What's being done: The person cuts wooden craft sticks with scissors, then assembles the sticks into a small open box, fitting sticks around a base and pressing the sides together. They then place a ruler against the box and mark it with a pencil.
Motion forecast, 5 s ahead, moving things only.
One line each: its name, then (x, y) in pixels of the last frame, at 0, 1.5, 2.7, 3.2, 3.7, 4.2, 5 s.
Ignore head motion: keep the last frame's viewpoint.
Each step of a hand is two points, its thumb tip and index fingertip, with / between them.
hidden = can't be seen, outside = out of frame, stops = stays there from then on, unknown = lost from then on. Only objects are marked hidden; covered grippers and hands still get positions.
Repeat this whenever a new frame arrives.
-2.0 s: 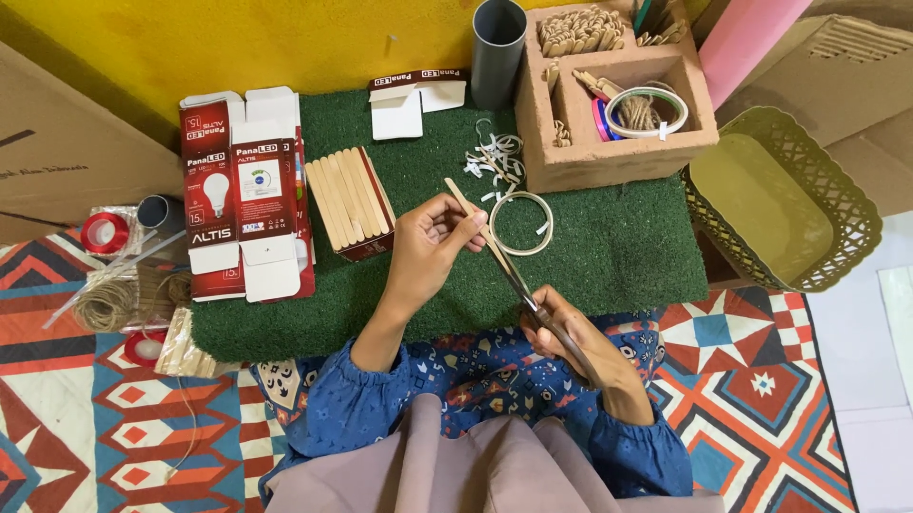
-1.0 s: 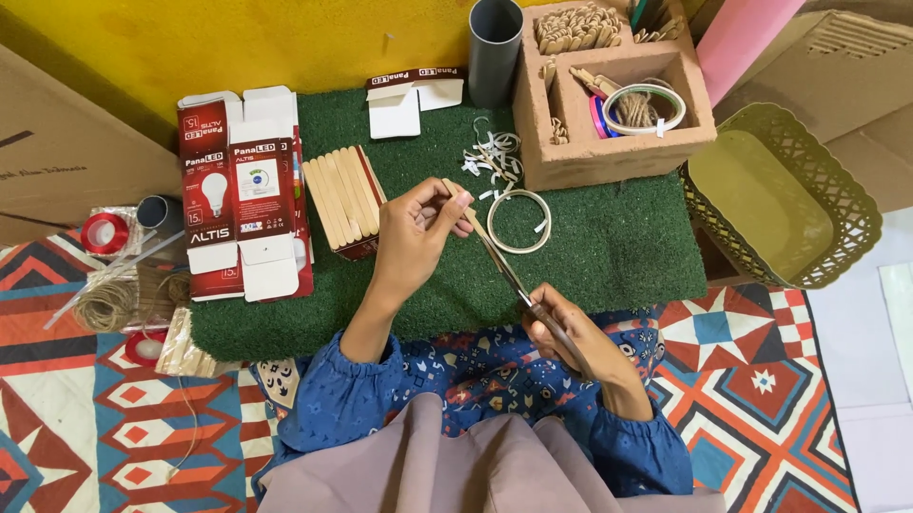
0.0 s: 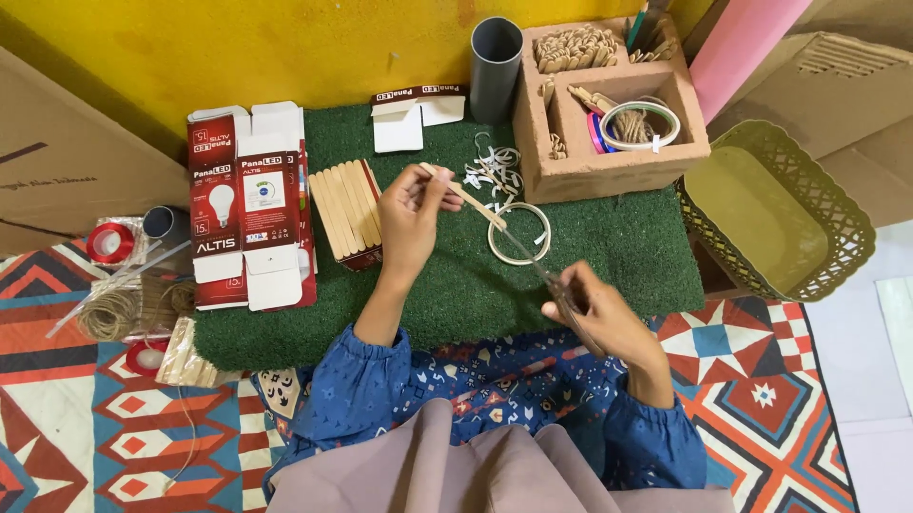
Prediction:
metal scissors with grey handles: (553, 285) (581, 250) stops
narrow wooden craft stick: (464, 195) (501, 285) (504, 281) (490, 255) (478, 238) (431, 213) (394, 199)
left hand: (443, 172)/(450, 176) (495, 261)/(494, 253) (496, 258)/(493, 252) (477, 238)/(477, 230) (469, 221)/(465, 218) (436, 204)/(410, 186) (379, 164)/(374, 156)
right hand: (549, 310)/(564, 289) (502, 249)/(503, 264) (507, 245)/(506, 258) (524, 240)/(517, 251) (492, 196)/(490, 201) (436, 236)/(436, 228) (396, 202)/(394, 187)

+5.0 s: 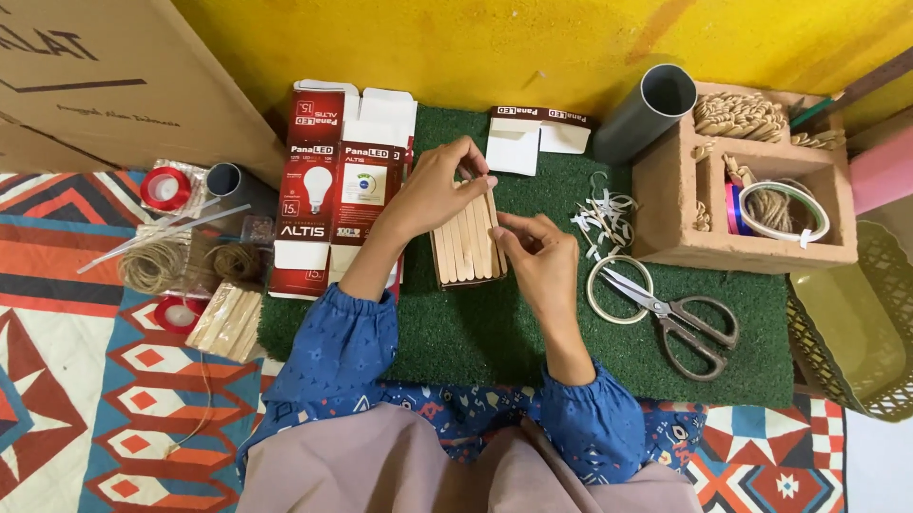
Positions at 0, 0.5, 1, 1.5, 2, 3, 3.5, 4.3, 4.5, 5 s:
small box covered with craft sticks: (466, 235) (466, 235) (466, 235) (466, 235) (466, 235) (535, 302) (555, 331) (555, 332) (539, 314) (528, 288)
left hand: (485, 186)/(481, 176) (481, 191)/(481, 182) (482, 196)/(481, 188) (477, 195)/(479, 190) (476, 196)/(487, 182) (528, 275)/(517, 185) (557, 348)/(539, 260) (560, 346)/(539, 259) (547, 307)/(525, 244) (532, 267)/(506, 236)
right hand: (497, 234)/(498, 216) (501, 234)/(497, 216) (498, 249)/(496, 223) (494, 256)/(493, 233) (512, 255)/(503, 232) (557, 330)/(582, 267) (572, 365)/(591, 282) (569, 366)/(586, 283) (561, 342)/(574, 279) (555, 312)/(562, 269)

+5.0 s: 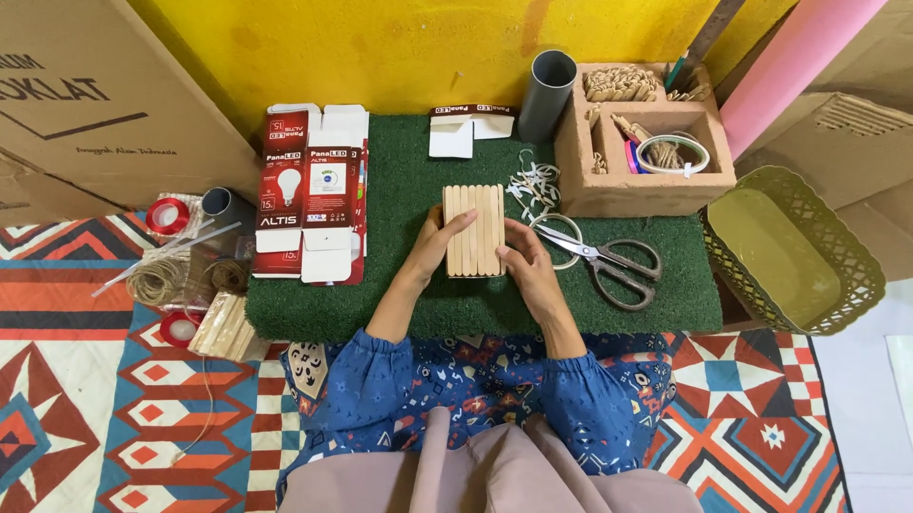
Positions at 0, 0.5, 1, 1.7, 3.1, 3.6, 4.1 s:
small box covered with craft sticks: (474, 231) (470, 226) (470, 224) (488, 218) stops
left hand: (475, 213)/(458, 203) (475, 206)/(438, 196) (475, 201)/(463, 170) (541, 177)/(541, 154) (545, 130)/(551, 126) (609, 134)/(615, 128) (668, 149)/(669, 147)
right hand: (500, 249)/(504, 219) (493, 237)/(498, 218) (490, 234)/(494, 199) (543, 221)/(550, 185) (556, 165)/(564, 164) (646, 134)/(646, 125) (713, 163)/(710, 160)

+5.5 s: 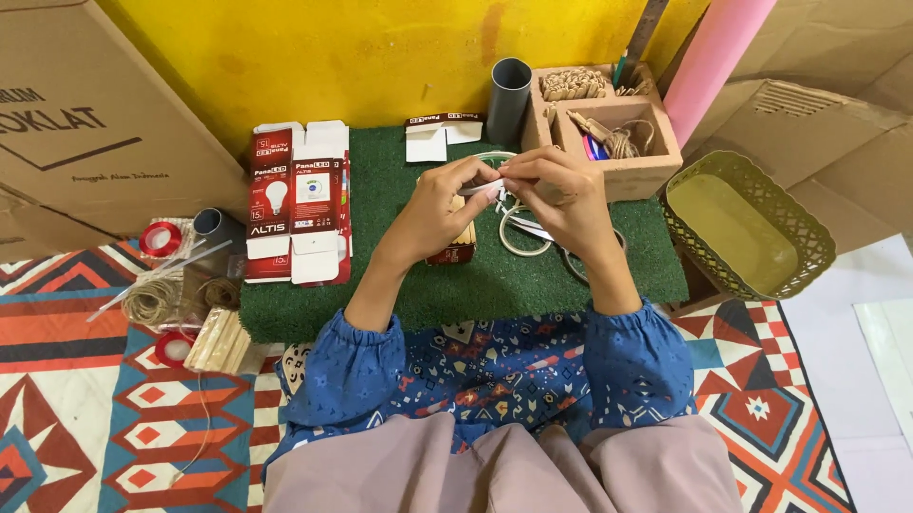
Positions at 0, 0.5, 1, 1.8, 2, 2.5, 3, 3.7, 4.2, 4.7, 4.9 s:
metal scissors with grey handles: (562, 241) (562, 241) (562, 241) (585, 254) (625, 258) (601, 252) (594, 248) (616, 250) (601, 236) (599, 249) (599, 249)
white tape roll with green core: (489, 172) (495, 184) (502, 196) (522, 214) (523, 210) (530, 212) (535, 218) (533, 219) (522, 225) (510, 235) (510, 235)
left hand: (495, 190)/(498, 189) (505, 189)/(498, 179) (510, 191)/(515, 186) (513, 193)/(520, 194) (516, 194)/(519, 195) (529, 199)/(524, 198) (545, 206)/(531, 199) (546, 208)/(535, 202) (553, 248)/(543, 233) (552, 252)/(542, 238) (545, 265)/(545, 259)
right hand: (504, 181)/(502, 177) (520, 174)/(515, 173) (523, 183)/(518, 185) (594, 279)/(607, 261) (624, 295)/(640, 263) (603, 291)/(630, 253) (591, 277)/(620, 249) (617, 278)/(638, 253) (594, 245)/(605, 234) (558, 256)/(553, 255) (552, 271)/(548, 266)

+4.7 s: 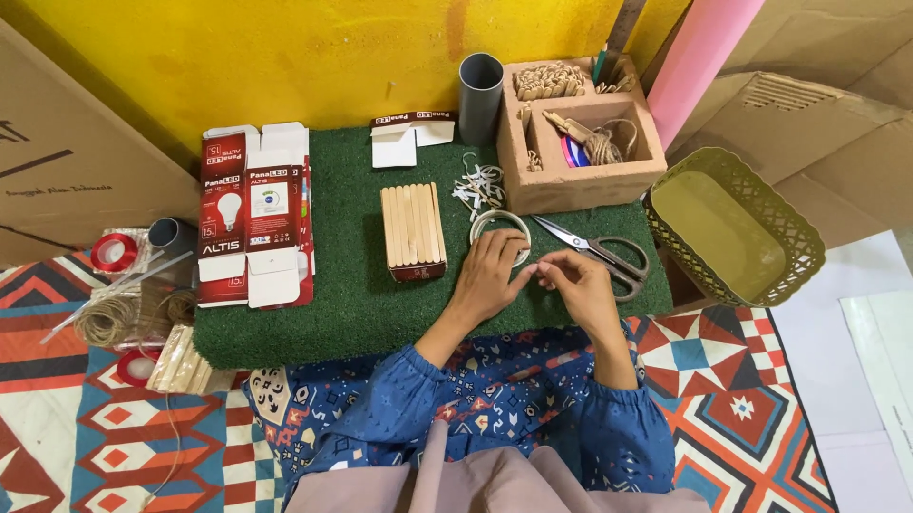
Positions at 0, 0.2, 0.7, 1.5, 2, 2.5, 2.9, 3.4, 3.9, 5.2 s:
narrow wooden craft stick: hidden hidden hidden (433, 230) (413, 227) (444, 189) (429, 179) (437, 175) (437, 176) (433, 169)
left hand: (537, 263)/(526, 247) (529, 279)/(529, 273) (473, 294)/(472, 295) (435, 215)/(427, 195) (431, 192)/(431, 186) (454, 207)/(446, 193) (429, 185)/(436, 175) (434, 184)/(443, 173) (438, 182)/(449, 177) (439, 174)/(448, 180)
right hand: (545, 265)/(539, 264) (537, 283)/(533, 277) (490, 303)/(487, 291) (466, 236)/(462, 229) (452, 232)/(455, 210) (459, 219)/(467, 198) (462, 202)/(455, 192) (454, 190)/(449, 167) (455, 186)/(471, 173) (451, 186)/(458, 191)

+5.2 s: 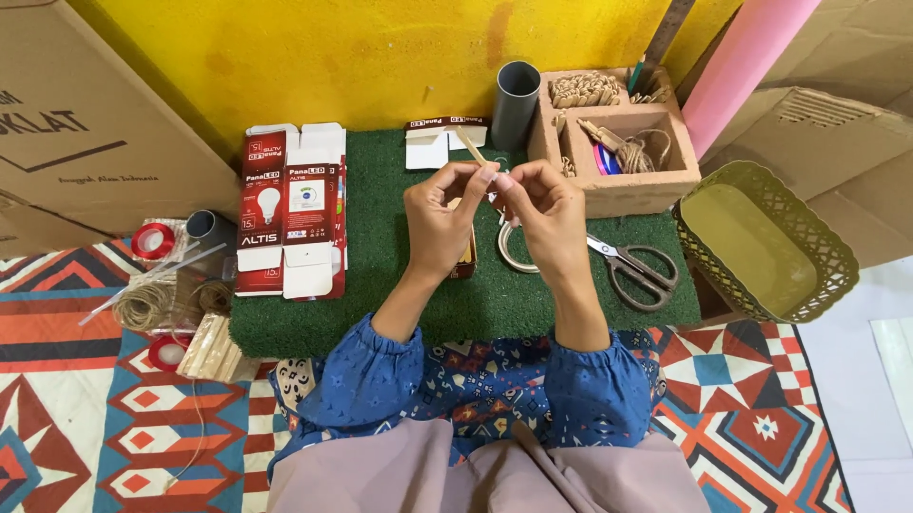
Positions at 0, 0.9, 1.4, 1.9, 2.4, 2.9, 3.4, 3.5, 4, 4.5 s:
narrow wooden craft stick: (484, 162) (487, 179) (480, 184) (481, 192) (481, 189) (482, 190) (486, 194) (484, 194) (479, 194) (480, 203)
left hand: (492, 166)/(499, 173) (489, 182)/(500, 180) (486, 186)/(489, 183) (483, 189)/(487, 195) (485, 189)/(488, 193) (482, 189)/(488, 194) (491, 194)/(494, 198) (492, 192)/(494, 197) (484, 193)/(488, 198) (485, 200)/(487, 198)

